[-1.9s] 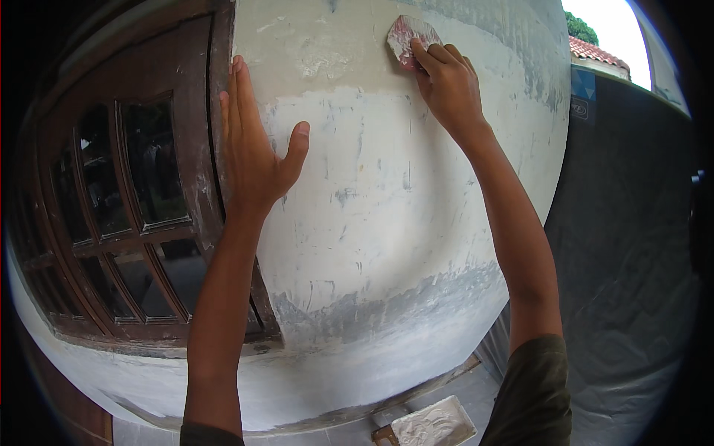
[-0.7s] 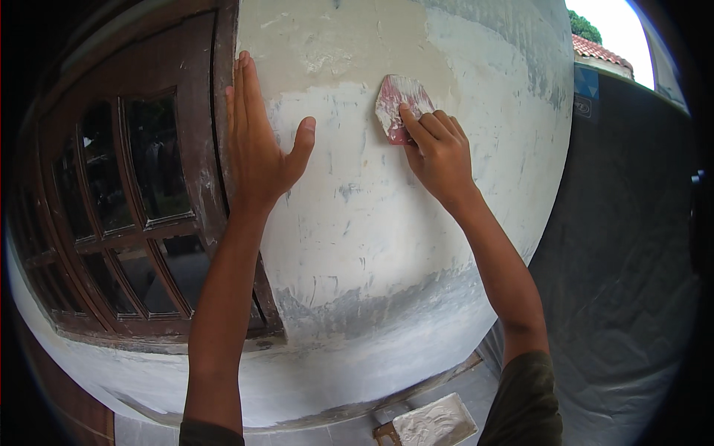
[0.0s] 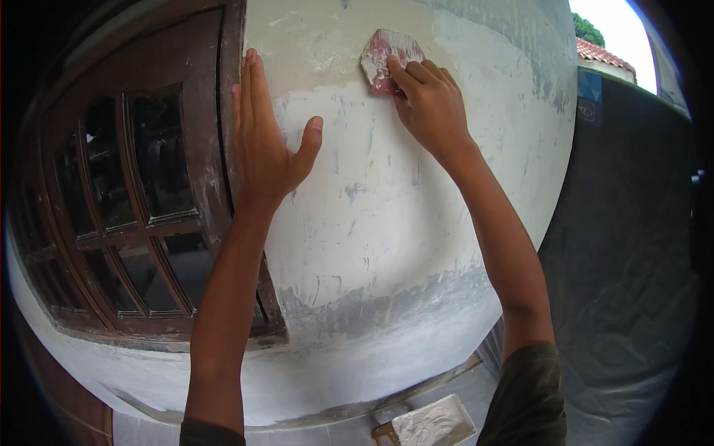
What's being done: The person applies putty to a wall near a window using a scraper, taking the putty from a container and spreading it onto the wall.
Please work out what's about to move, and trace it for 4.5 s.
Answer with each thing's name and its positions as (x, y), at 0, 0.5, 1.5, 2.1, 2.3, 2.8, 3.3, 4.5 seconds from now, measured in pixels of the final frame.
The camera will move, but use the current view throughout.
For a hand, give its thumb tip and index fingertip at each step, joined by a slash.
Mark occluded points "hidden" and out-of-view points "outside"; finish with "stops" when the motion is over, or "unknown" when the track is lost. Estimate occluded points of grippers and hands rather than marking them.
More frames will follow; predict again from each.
red plastic putty scraper: (390, 61) (413, 49) (429, 50) (437, 96) (428, 36) (424, 124) (404, 40) (403, 134)
right hand: (400, 90)/(392, 64) (418, 80)/(413, 54) (435, 74)/(428, 48) (436, 125)/(434, 98) (434, 65)/(430, 42) (429, 149)/(423, 121) (414, 65)/(405, 39) (409, 158)/(402, 129)

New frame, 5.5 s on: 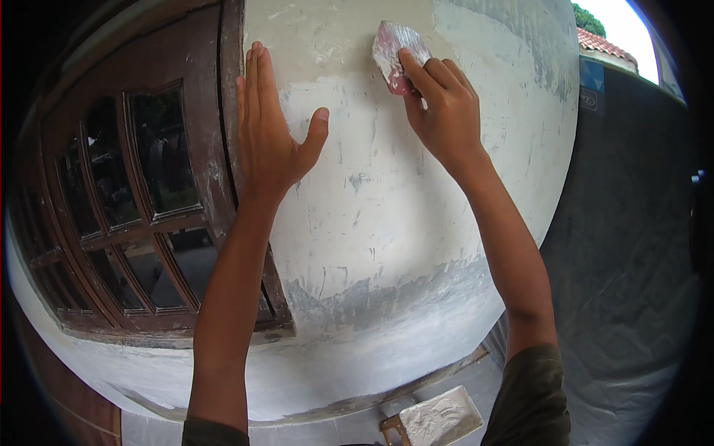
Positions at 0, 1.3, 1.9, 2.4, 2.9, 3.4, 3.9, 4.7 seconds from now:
red plastic putty scraper: (399, 57) (419, 84) (459, 34) (421, 95) (448, 142) (490, 215) (501, 310) (497, 384)
right hand: (415, 87)/(401, 53) (427, 114)/(419, 84) (462, 59)/(459, 51) (432, 122)/(424, 94) (454, 168)/(453, 156) (497, 229)/(489, 224) (508, 318)/(501, 310) (499, 388)/(495, 387)

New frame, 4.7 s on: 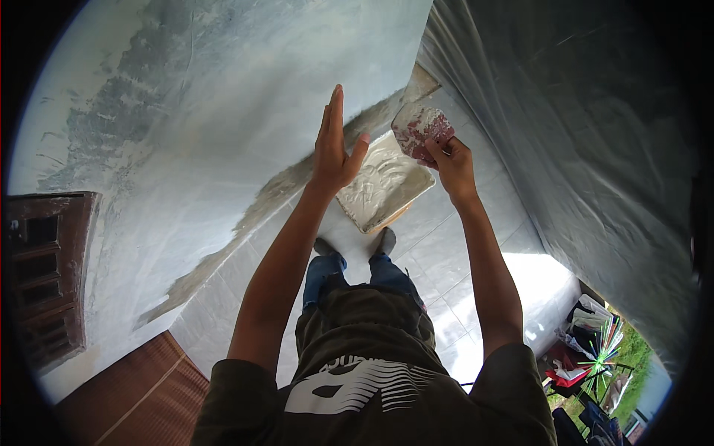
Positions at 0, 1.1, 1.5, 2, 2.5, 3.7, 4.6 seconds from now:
red plastic putty scraper: (423, 134) (396, 226) (400, 232) (409, 221) (425, 208) (394, 171) (395, 168)
left hand: (365, 136)/(337, 90) (384, 239)/(363, 206) (382, 237)/(363, 206) (383, 237)/(363, 206) (382, 231)/(359, 201) (360, 200)/(342, 178) (360, 200)/(339, 177)
right hand: (426, 140)/(422, 139) (400, 239)/(394, 228) (406, 245)/(397, 235) (414, 225)/(411, 229) (428, 213)/(427, 213) (394, 173)/(394, 173) (395, 171)/(401, 172)

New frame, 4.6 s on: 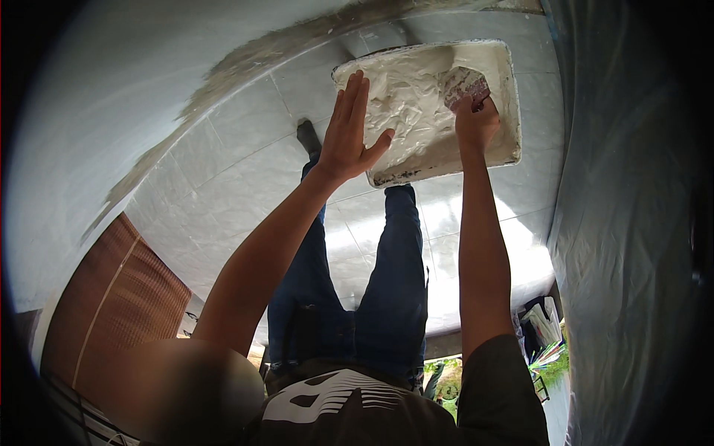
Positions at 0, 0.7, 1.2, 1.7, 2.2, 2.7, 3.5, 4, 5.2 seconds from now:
red plastic putty scraper: (464, 89) (464, 80) (459, 66) (462, 67) (501, 77) hidden hidden hidden hidden
left hand: (388, 130)/(364, 77) (404, 136)/(371, 90) (396, 135)/(361, 91) unknown
right hand: (463, 95)/(468, 99) (466, 85)/(464, 84) (460, 68)/(459, 65) (464, 75)/(463, 68) (507, 99)/(503, 85) unknown

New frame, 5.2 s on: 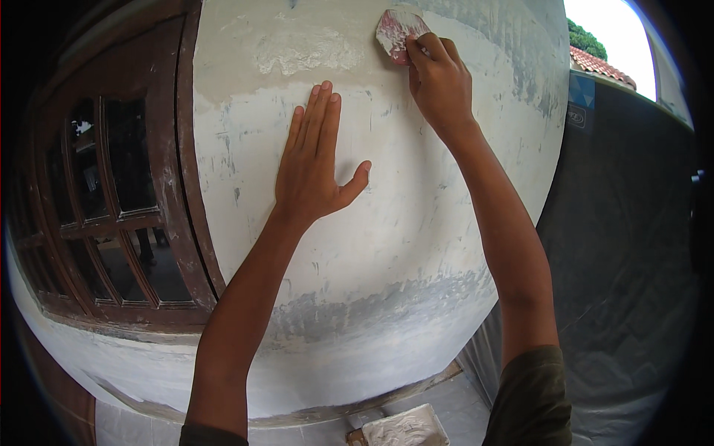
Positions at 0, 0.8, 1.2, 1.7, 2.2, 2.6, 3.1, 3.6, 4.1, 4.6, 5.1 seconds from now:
red plastic putty scraper: (403, 36) (417, 28) (403, 38) (398, 79) (398, 44) (400, 68) (414, 46) (413, 80) (396, 68) (415, 51) (405, 69)
right hand: (415, 61)/(410, 45) (432, 56)/(425, 34) (414, 61)/(409, 44) (414, 103)/(411, 81) (411, 69)/(404, 53) (413, 99)/(407, 82) (423, 70)/(420, 53) (419, 107)/(416, 85) (405, 97)/(398, 75) (420, 84)/(418, 62) (416, 95)/(411, 83)

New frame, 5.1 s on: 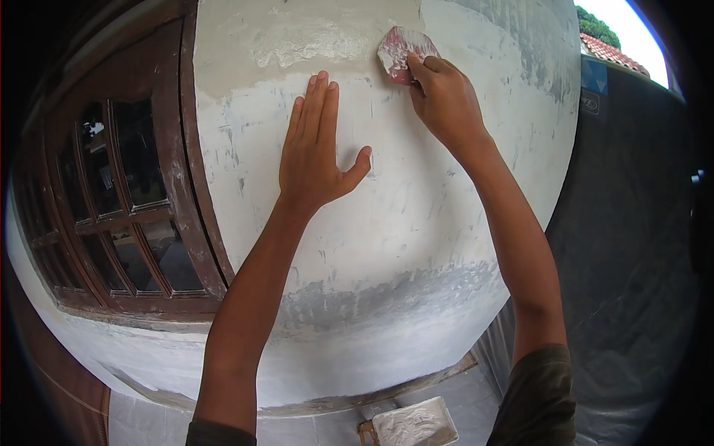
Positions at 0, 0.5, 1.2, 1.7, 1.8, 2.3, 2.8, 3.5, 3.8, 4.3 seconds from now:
red plastic putty scraper: (406, 56) (401, 17) (395, 16) (410, 50) (422, 21) (419, 79) (414, 47) (400, 62) (470, 125) (520, 203)
left hand: (360, 146)/(337, 83) (359, 147)/(336, 84) (360, 147)/(336, 84) (360, 147)/(335, 84) (362, 147)/(338, 84) (359, 147)/(335, 84) (360, 147)/(335, 84) (358, 146)/(334, 85) (355, 144)/(332, 84) (466, 210)/(469, 162)
right hand: (419, 81)/(413, 69) (412, 42)/(402, 21) (407, 37)/(398, 15) (418, 79)/(413, 54) (429, 53)/(424, 30) (428, 103)/(423, 77) (422, 74)/(417, 49) (415, 88)/(410, 72) (472, 142)/(464, 144) (519, 214)/(510, 216)

